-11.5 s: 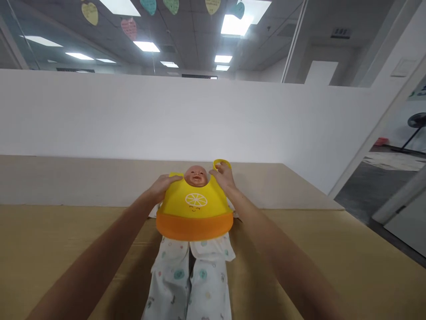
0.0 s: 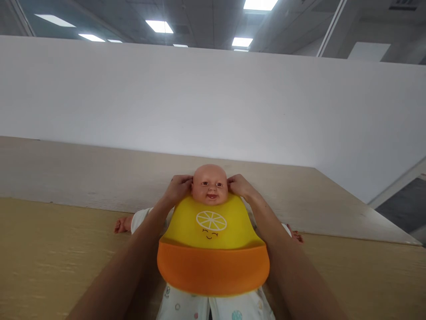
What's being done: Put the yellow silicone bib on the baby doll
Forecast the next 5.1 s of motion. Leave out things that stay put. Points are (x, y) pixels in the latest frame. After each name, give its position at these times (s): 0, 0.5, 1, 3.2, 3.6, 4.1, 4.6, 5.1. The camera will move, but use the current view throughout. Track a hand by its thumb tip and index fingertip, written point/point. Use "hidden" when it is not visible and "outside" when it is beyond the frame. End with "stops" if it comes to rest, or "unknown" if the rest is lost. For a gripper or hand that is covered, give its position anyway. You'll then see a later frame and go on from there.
yellow and orange silicone bib: (212, 233) (211, 227) (208, 225) (209, 221) (208, 225) stops
baby doll in white pajamas: (212, 274) (211, 267) (207, 263) stops
left hand: (193, 183)/(199, 186) (195, 190)/(201, 191) (193, 191)/(195, 189) (173, 214)/(178, 210) (166, 281)/(168, 240) outside/(161, 302) outside/(157, 309) outside
right hand: (227, 189)/(226, 192) (226, 195)/(225, 197) (226, 195)/(224, 193) (253, 219)/(250, 218) (270, 283)/(264, 277) outside/(251, 302) outside/(253, 298) outside/(255, 296)

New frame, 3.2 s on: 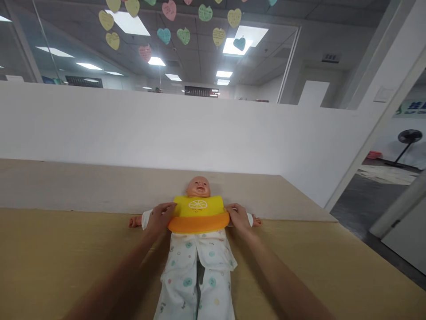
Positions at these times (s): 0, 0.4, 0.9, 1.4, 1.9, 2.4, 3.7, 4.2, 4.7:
left hand: (173, 206)/(176, 206) (171, 242)/(170, 222) (163, 278)/(167, 261) (159, 273)/(164, 267) (147, 306)/(147, 313) outside unknown
right hand: (227, 208)/(226, 209) (235, 242)/(233, 241) (226, 278)/(224, 256) (231, 268)/(226, 255) (229, 271)/(228, 256) (229, 270)/(227, 256) (234, 280)/(226, 259) (242, 266)/(239, 251) (224, 275)/(225, 250)

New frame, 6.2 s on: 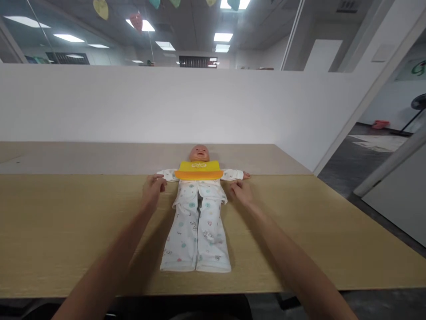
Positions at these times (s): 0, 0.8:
left hand: (165, 181)/(165, 179) (185, 149)/(191, 157)
right hand: (232, 185)/(231, 189) (213, 152)/(208, 159)

